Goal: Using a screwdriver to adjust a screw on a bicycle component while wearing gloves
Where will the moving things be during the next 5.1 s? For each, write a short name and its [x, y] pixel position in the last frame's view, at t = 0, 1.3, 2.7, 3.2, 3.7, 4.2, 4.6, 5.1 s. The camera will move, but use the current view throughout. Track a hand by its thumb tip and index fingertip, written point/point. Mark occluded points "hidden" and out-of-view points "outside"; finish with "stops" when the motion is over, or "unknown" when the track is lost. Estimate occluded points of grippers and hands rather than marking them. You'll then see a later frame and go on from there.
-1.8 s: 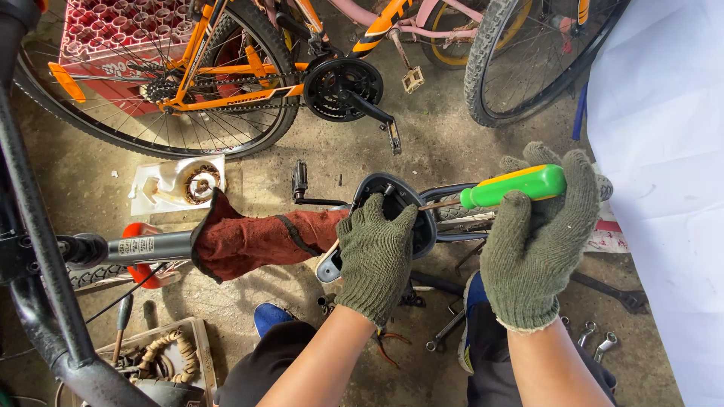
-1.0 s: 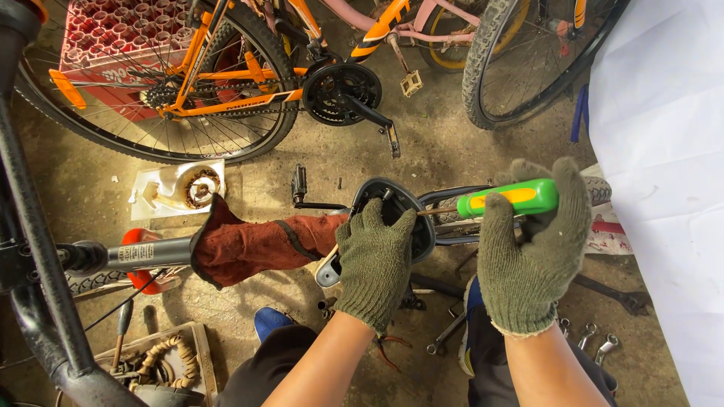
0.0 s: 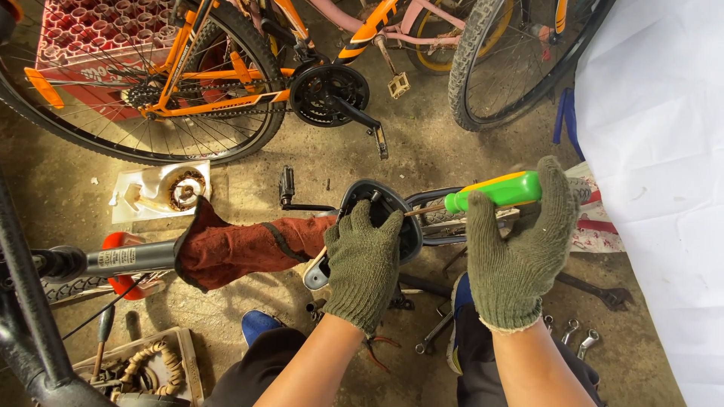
right hand: [476, 189]/[546, 163] [466, 189]/[542, 167] [477, 194]/[533, 168] [488, 193]/[549, 165] [492, 191]/[548, 164] [486, 196]/[534, 171] [495, 192]/[547, 163] [485, 185]/[546, 166]

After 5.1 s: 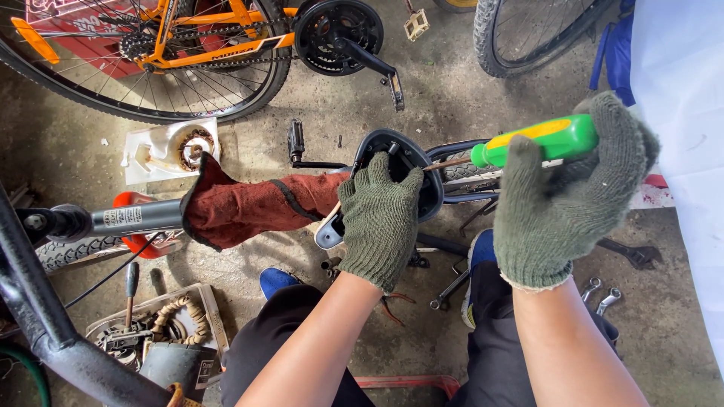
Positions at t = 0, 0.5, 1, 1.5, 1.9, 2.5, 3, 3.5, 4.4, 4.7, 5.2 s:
green and yellow screwdriver: [515, 146] [514, 140] [516, 137] [520, 143] [517, 143] [519, 146] [519, 144] [517, 139] [438, 176] stops
left hand: [411, 192]/[411, 169] [409, 193]/[412, 168] [410, 192]/[413, 167] [408, 193]/[405, 151] [410, 193]/[407, 155] [410, 196]/[415, 169] [411, 197]/[414, 169] [412, 194]/[420, 165] [405, 190]/[405, 146] stops
right hand: [521, 130]/[602, 101] [521, 126]/[614, 96] [540, 137]/[631, 103] [546, 141]/[638, 104] [539, 137]/[657, 107] [556, 145]/[621, 109] [544, 137]/[620, 105] [545, 134]/[616, 105] [430, 188]/[439, 163] [433, 190]/[440, 163] [430, 197]/[436, 163]

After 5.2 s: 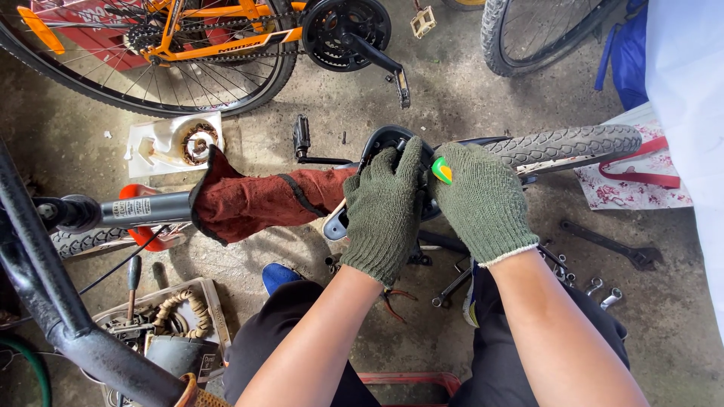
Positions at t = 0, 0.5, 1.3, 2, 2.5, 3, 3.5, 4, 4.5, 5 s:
green and yellow screwdriver: [442, 171] [444, 166] [453, 159] [468, 151] [461, 152] [462, 152] [460, 161] [482, 200] [428, 275] [417, 269]
grey and black bicycle saddle: [397, 179] [398, 177] [396, 169] [402, 173] [401, 171] [402, 171] [401, 174] [407, 174] [410, 179] [422, 175]
left hand: [414, 187]/[413, 139] [414, 185]/[416, 137] [411, 191]/[361, 116] [415, 197]/[374, 129] [412, 197]/[376, 126] [415, 197]/[378, 129] [415, 200]/[381, 129] [414, 191]/[408, 138] [415, 201]/[407, 154] [423, 207]/[414, 153]
right hand: [434, 193]/[441, 159] [443, 182]/[448, 150] [443, 179]/[446, 150] [447, 171]/[452, 142] [440, 167]/[447, 137] [441, 169]/[450, 137] [433, 169]/[454, 141] [472, 191]/[484, 181] [416, 277]/[427, 268] [410, 273]/[414, 262]

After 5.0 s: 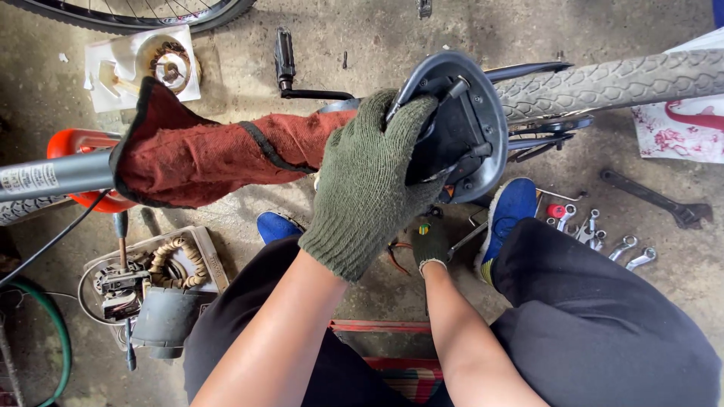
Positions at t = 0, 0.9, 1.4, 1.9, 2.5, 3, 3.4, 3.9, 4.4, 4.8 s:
green and yellow screwdriver: [423, 228] [447, 212] outside outside outside outside outside outside outside outside
grey and black bicycle saddle: [439, 133] [425, 138] [433, 136] [433, 137] [428, 135] stops
left hand: [438, 180]/[428, 99] [437, 171]/[423, 105] [438, 175]/[435, 98] [440, 174]/[422, 115] [435, 175]/[410, 124] [440, 175]/[407, 125] [433, 177]/[406, 125] [433, 175]/[405, 133] [436, 175]/[408, 124] [431, 178]/[408, 128]
right hand: [415, 233]/[421, 220] [435, 206]/[443, 204] outside unknown

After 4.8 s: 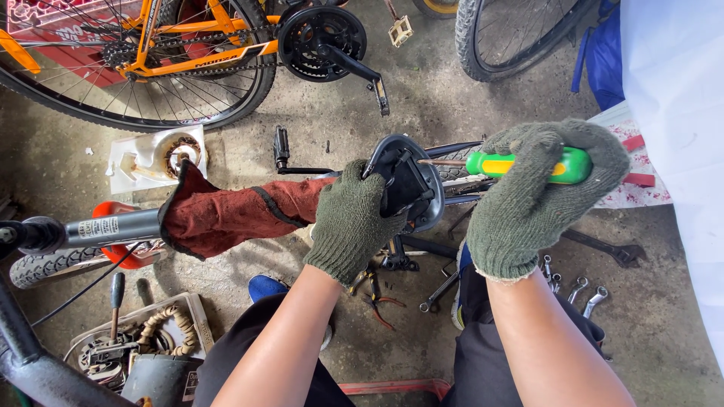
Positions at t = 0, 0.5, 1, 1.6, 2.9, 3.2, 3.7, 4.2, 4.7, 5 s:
green and yellow screwdriver: [505, 165] [471, 181] [478, 167] [464, 170] [458, 165] [470, 159] [467, 164] [469, 161] [469, 161] [461, 160]
right hand: [544, 137]/[568, 131] [483, 163]/[470, 162] [478, 142]/[489, 148] [445, 171]/[459, 154] [467, 177]/[505, 130] [470, 158]/[532, 111] [469, 163]/[526, 117] [461, 158]/[522, 124] [466, 158]/[539, 117] [480, 171]/[506, 140]

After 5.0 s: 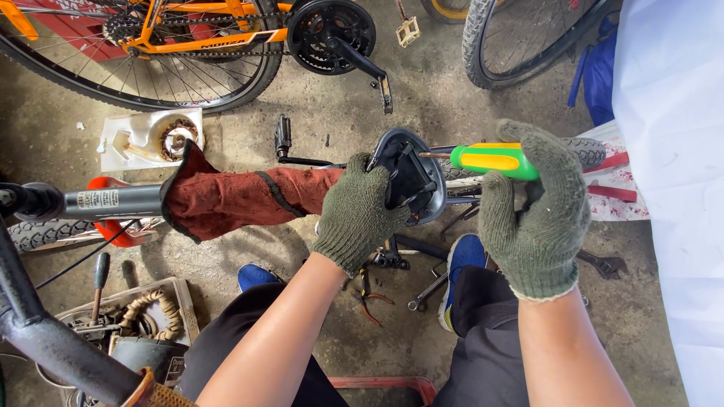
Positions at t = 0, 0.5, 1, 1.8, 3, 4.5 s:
green and yellow screwdriver: [481, 158] [489, 161] [488, 159] [489, 158] [497, 151] [496, 153]
right hand: [497, 171]/[529, 141] [511, 168]/[554, 127] [509, 159]/[549, 117] [506, 163]/[547, 129] [507, 151]/[595, 113] [526, 157]/[567, 119]

